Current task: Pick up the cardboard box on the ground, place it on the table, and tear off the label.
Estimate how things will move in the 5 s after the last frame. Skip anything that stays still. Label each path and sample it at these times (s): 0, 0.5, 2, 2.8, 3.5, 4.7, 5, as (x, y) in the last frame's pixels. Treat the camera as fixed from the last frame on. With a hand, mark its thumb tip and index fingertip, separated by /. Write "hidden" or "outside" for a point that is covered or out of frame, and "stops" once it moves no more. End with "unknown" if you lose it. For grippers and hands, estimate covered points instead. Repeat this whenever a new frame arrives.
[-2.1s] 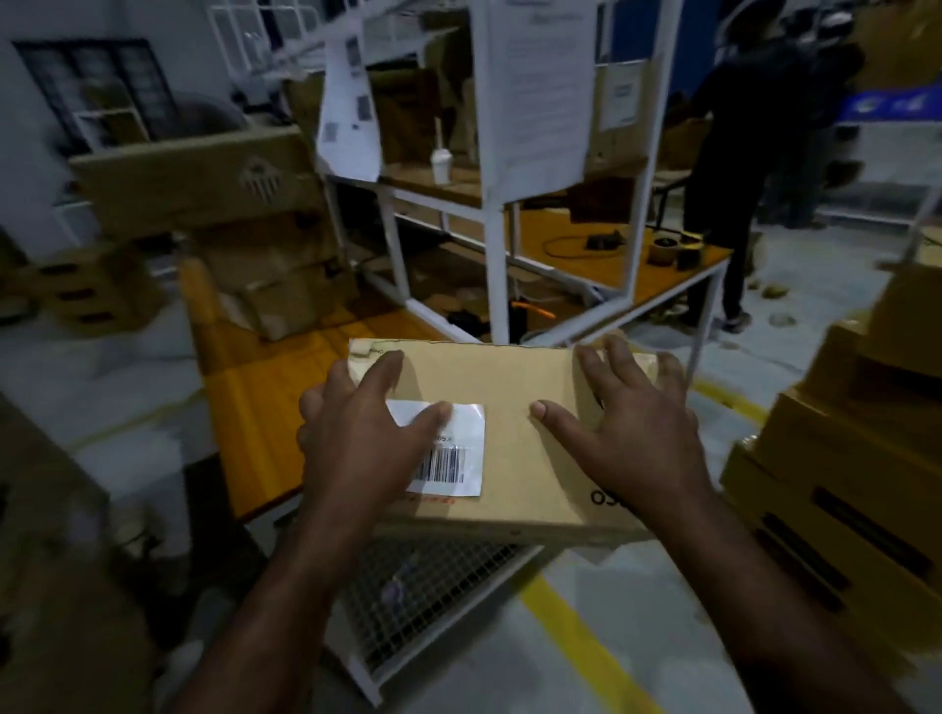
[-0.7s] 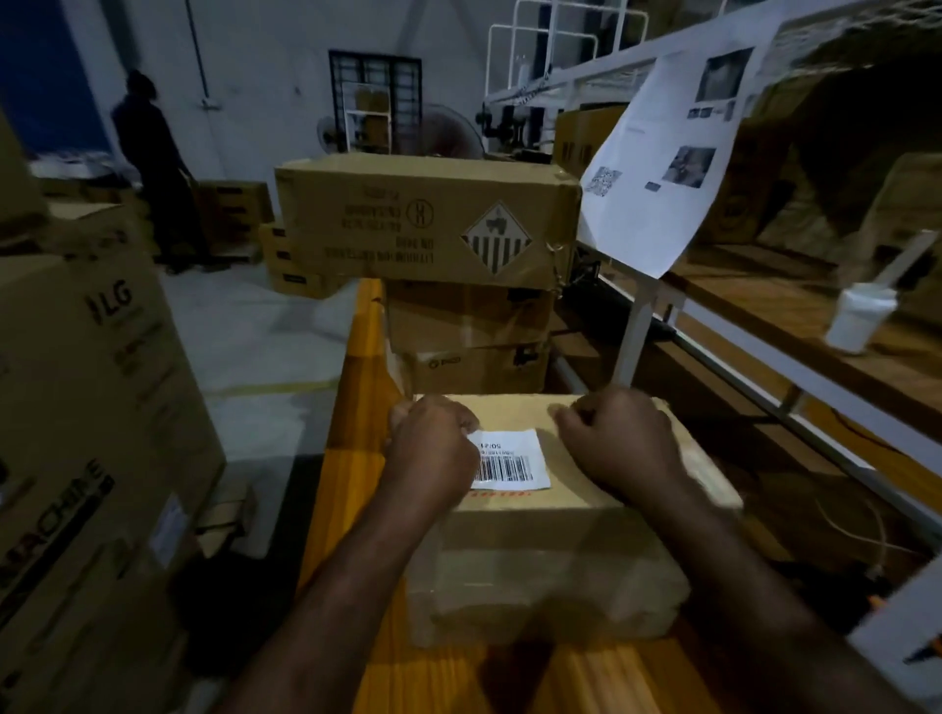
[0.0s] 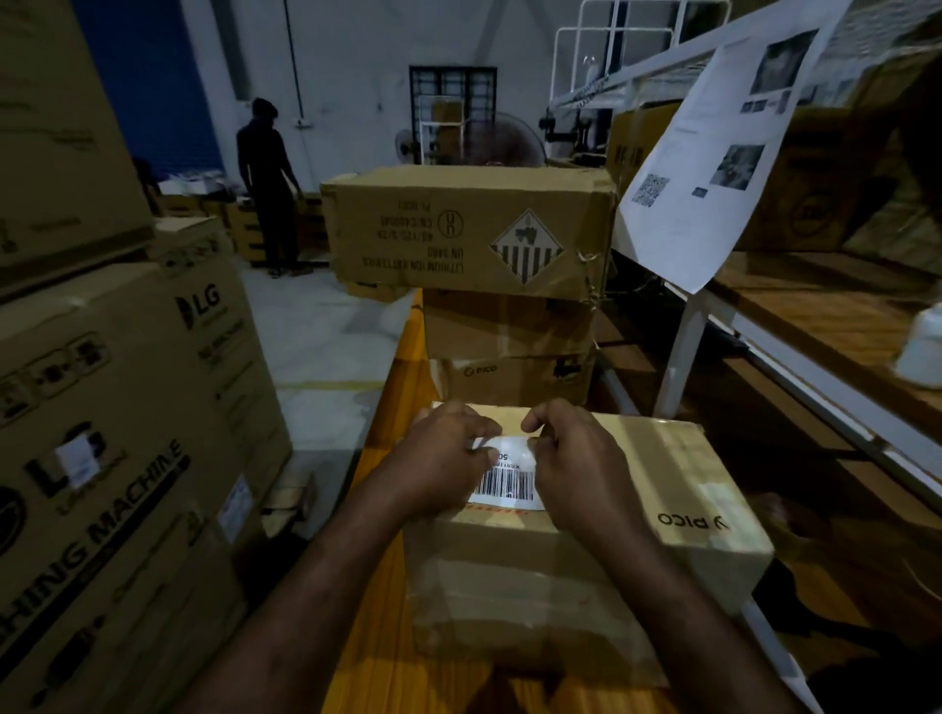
white barcode label: (508, 473) (499, 474) (495, 465) (491, 467) (503, 348) (477, 349) (481, 350)
left hand: (495, 443)/(502, 426) (499, 450)/(497, 446) (499, 459)/(501, 429) (465, 447)/(482, 434) (481, 346)/(487, 347) (452, 356)/(454, 352) (459, 356)/(461, 352)
right hand: (545, 441)/(525, 426) (497, 450)/(524, 446) (501, 449)/(531, 467) (493, 450)/(494, 449) (516, 423)/(525, 432) (465, 509)/(476, 500) (413, 471)/(444, 451)

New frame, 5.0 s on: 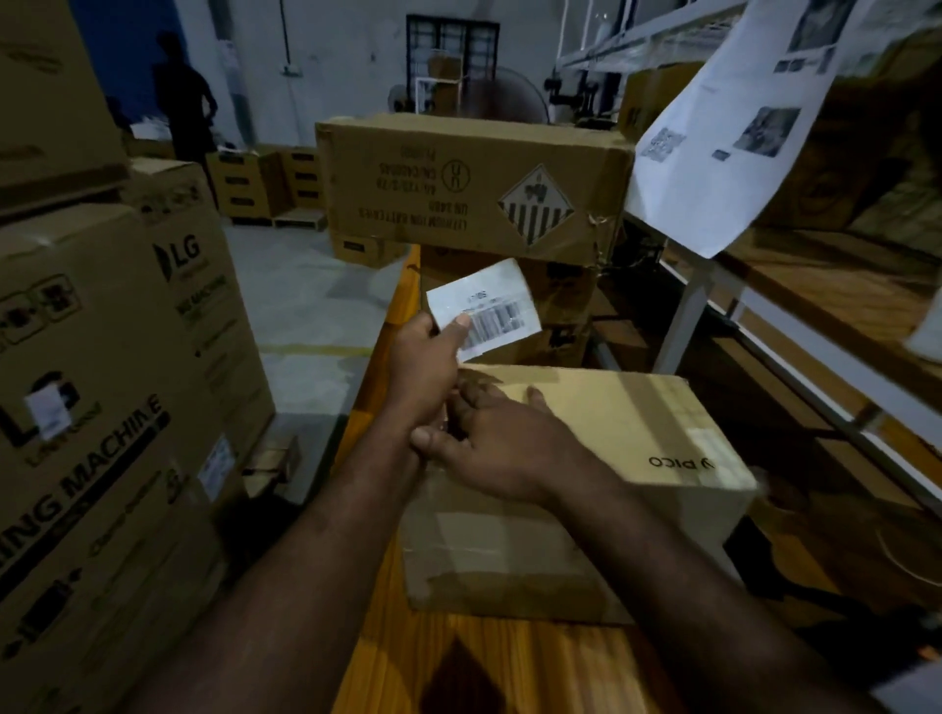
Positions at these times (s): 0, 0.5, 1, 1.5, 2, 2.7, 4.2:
PICO cardboard box: (559, 504) (559, 504) (559, 504) (556, 498) (542, 474) (536, 435) (532, 454)
white barcode label: (484, 309) (491, 314) (497, 320) (494, 324) (481, 309) (482, 431) (159, 677)
left hand: (461, 315)/(463, 310) (470, 319)/(475, 315) (476, 318)/(479, 318) (474, 324)/(480, 318) (456, 308)/(465, 304) (462, 426)/(463, 427) outside
right hand: (413, 429)/(442, 412) (441, 450)/(477, 406) (442, 435)/(479, 429) (601, 440)/(599, 443) (657, 422)/(692, 379) (534, 481)/(553, 432) (220, 623)/(235, 641)

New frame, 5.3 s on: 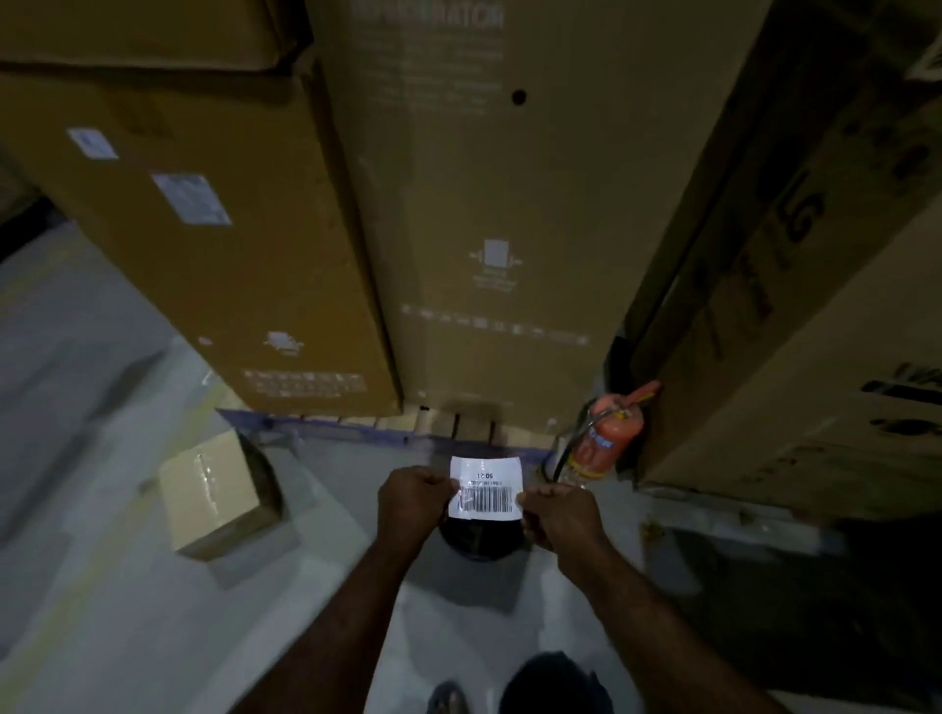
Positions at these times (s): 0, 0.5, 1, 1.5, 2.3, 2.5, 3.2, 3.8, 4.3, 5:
PICO cardboard box: (218, 495) (218, 495) (218, 495) (218, 495) (218, 495) (218, 495) (209, 485) (212, 523) (148, 442) (248, 481)
white barcode label: hidden hidden (265, 479) (265, 479) hidden hidden (231, 460) (219, 504) (157, 418) (275, 468)
left hand: (460, 487)/(454, 498) (451, 479)/(457, 486) (460, 499)/(459, 505) (378, 502)/(382, 504) (147, 513)/(149, 525) (163, 509)/(162, 519) (213, 525)/(209, 540) (152, 510)/(142, 526) (107, 408)/(32, 417) (184, 458)/(169, 362)
right hand: (519, 507)/(524, 511) (509, 495)/(509, 498) (499, 502)/(486, 520) (420, 508)/(420, 512) (213, 479)/(215, 483) (216, 481)/(222, 480) (226, 480)/(220, 477) (230, 487)/(254, 475) (145, 405)/(210, 383) (230, 500)/(330, 517)

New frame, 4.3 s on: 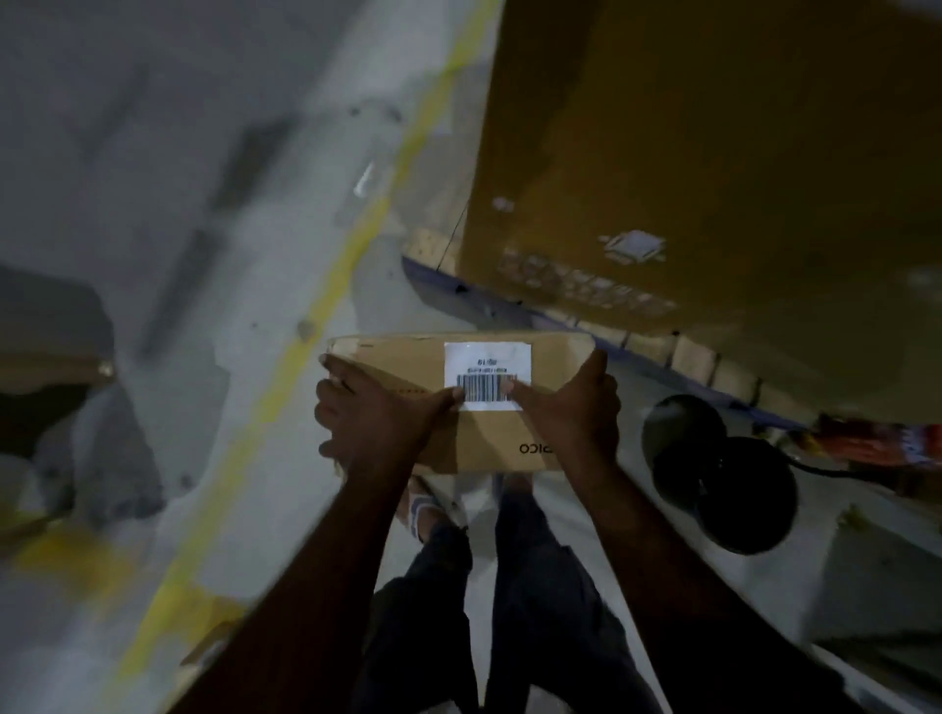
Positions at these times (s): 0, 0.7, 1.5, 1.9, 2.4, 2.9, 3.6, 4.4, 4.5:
PICO cardboard box: (464, 402) outside hidden hidden hidden hidden hidden hidden hidden
white barcode label: (487, 375) outside hidden hidden hidden hidden hidden hidden hidden
left hand: (467, 384)/(323, 355) outside unknown
right hand: (509, 376)/(595, 350) outside unknown

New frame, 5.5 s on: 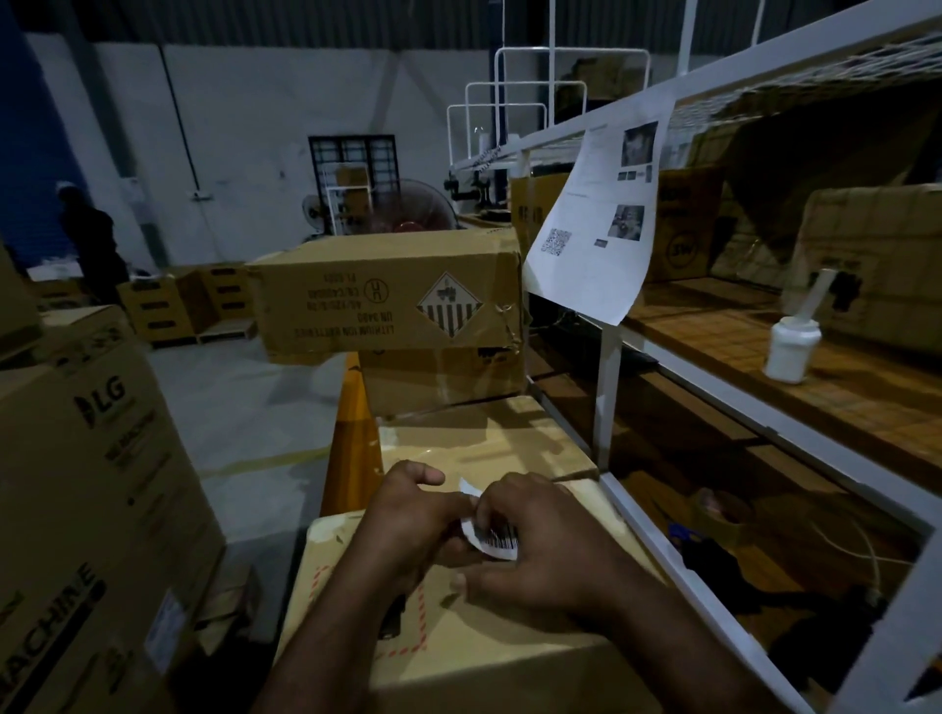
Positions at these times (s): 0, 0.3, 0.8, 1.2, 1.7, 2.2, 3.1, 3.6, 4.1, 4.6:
white barcode label: (490, 530) (498, 520) (505, 496) (502, 498) (507, 478) (537, 446) (477, 425) (481, 436) (487, 446) (487, 441)
left hand: (474, 507)/(447, 475) (471, 484)/(464, 477) (506, 521)/(523, 470) (500, 513)/(506, 500) (508, 508)/(510, 462) (493, 435)/(500, 455) (458, 433)/(461, 423) (454, 443)/(463, 431) (454, 449)/(478, 436) (452, 443)/(473, 425)
right hand: (455, 573)/(484, 536) (471, 536)/(492, 529) (497, 506)/(500, 497) (498, 521)/(514, 495) (520, 496)/(525, 512) (539, 470)/(540, 465) (531, 483)/(540, 469) (504, 523)/(522, 523) (500, 548)/(524, 544) (510, 506)/(524, 508)

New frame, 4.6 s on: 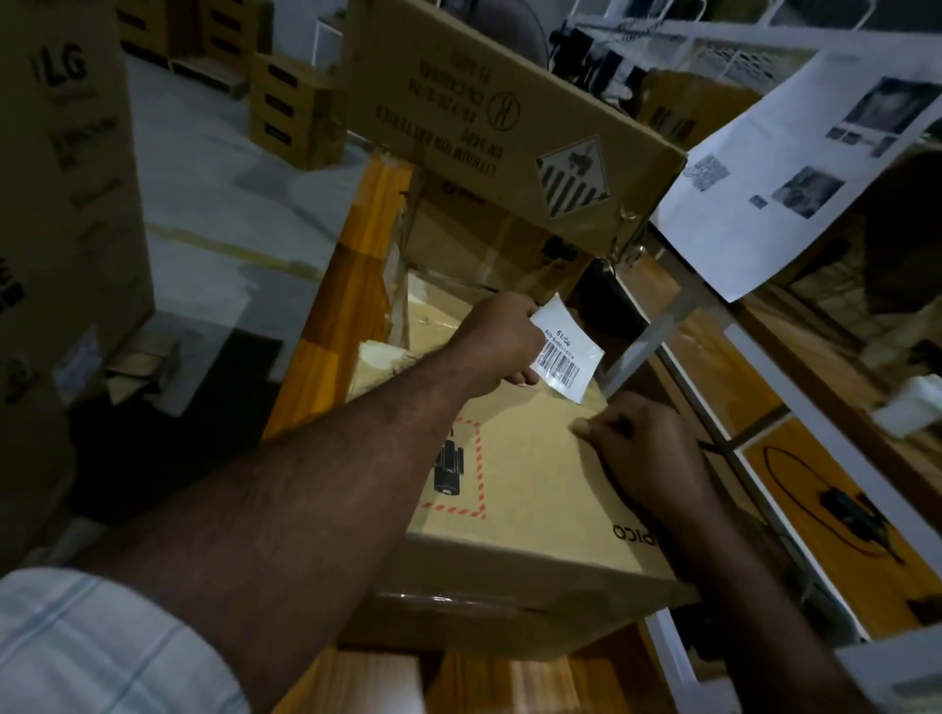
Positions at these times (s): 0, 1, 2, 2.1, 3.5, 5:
PICO cardboard box: (508, 512) (508, 512) (508, 512) (535, 518) (571, 342) hidden
white barcode label: (564, 349) (559, 338) (505, 270) (453, 303) (504, 303) hidden
left hand: (524, 332)/(547, 324) (519, 328)/(539, 315) (476, 276)/(486, 256) (429, 313)/(439, 303) (469, 295)/(478, 284) unknown
right hand: (569, 424)/(581, 432) (545, 495)/(542, 446) (639, 447)/(636, 442) (632, 443)/(650, 419) (616, 366)/(667, 330) unknown

